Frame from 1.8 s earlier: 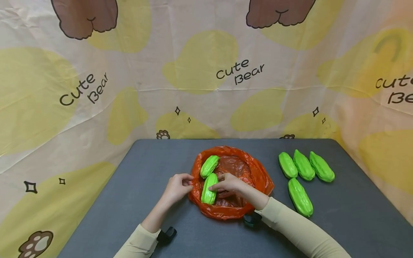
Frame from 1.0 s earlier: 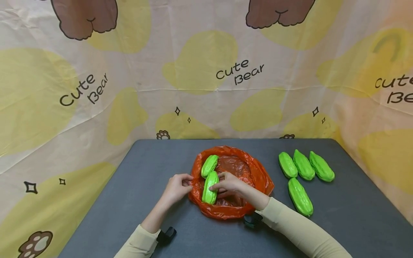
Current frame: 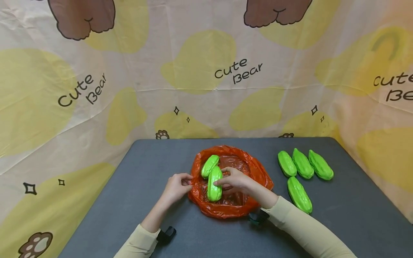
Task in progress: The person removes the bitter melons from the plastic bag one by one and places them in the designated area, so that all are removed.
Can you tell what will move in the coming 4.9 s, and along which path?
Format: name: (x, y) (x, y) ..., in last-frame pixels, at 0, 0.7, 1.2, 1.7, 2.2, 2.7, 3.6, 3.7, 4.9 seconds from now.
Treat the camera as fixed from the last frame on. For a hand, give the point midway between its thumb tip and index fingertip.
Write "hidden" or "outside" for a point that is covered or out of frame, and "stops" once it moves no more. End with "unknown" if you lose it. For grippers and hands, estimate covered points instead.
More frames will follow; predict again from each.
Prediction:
green bitter melon: (215, 183) (222, 179) (226, 176) (230, 173) (237, 172) (245, 170) (258, 168) (259, 168) (281, 171)
right hand: (215, 177) (221, 172) (226, 168) (230, 166) (237, 164) (244, 163) (257, 160) (259, 160) (282, 163)

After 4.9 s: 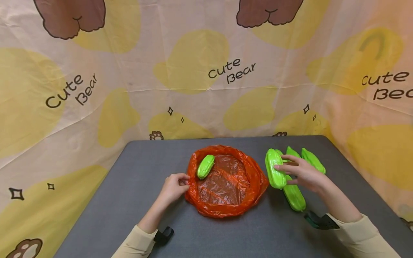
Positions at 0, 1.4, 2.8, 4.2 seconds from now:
green bitter melon: (276, 169) (303, 179) (313, 193) (310, 195)
right hand: (276, 161) (303, 172) (312, 185) (309, 188)

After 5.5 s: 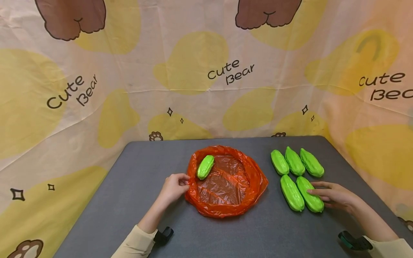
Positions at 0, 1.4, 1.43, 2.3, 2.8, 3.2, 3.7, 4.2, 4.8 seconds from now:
right hand: (309, 187) (298, 163) (297, 162) (270, 155) (255, 154) (245, 152) (232, 153) (219, 157) (211, 160)

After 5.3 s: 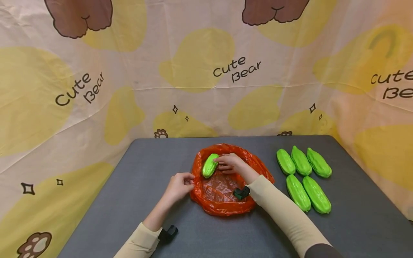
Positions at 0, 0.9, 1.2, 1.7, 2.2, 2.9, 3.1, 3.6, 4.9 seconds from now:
green bitter melon: (210, 166) (208, 167) (208, 166) (206, 167) (206, 168) (207, 170) (208, 170) (208, 168) (221, 164)
right hand: (214, 158) (208, 162) (208, 162) (206, 161) (203, 164) (204, 166) (204, 165) (206, 163) (220, 158)

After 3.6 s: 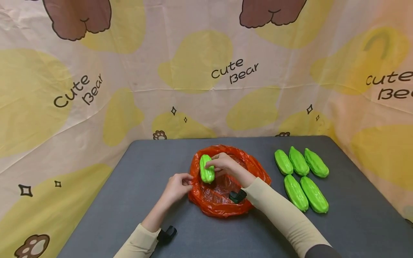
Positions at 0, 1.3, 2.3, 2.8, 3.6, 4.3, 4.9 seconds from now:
green bitter melon: (207, 169) (220, 165) (242, 165) (257, 164) (280, 165) (305, 170) (325, 179)
right hand: (205, 163) (219, 159) (240, 158) (257, 157) (280, 158) (305, 163) (327, 173)

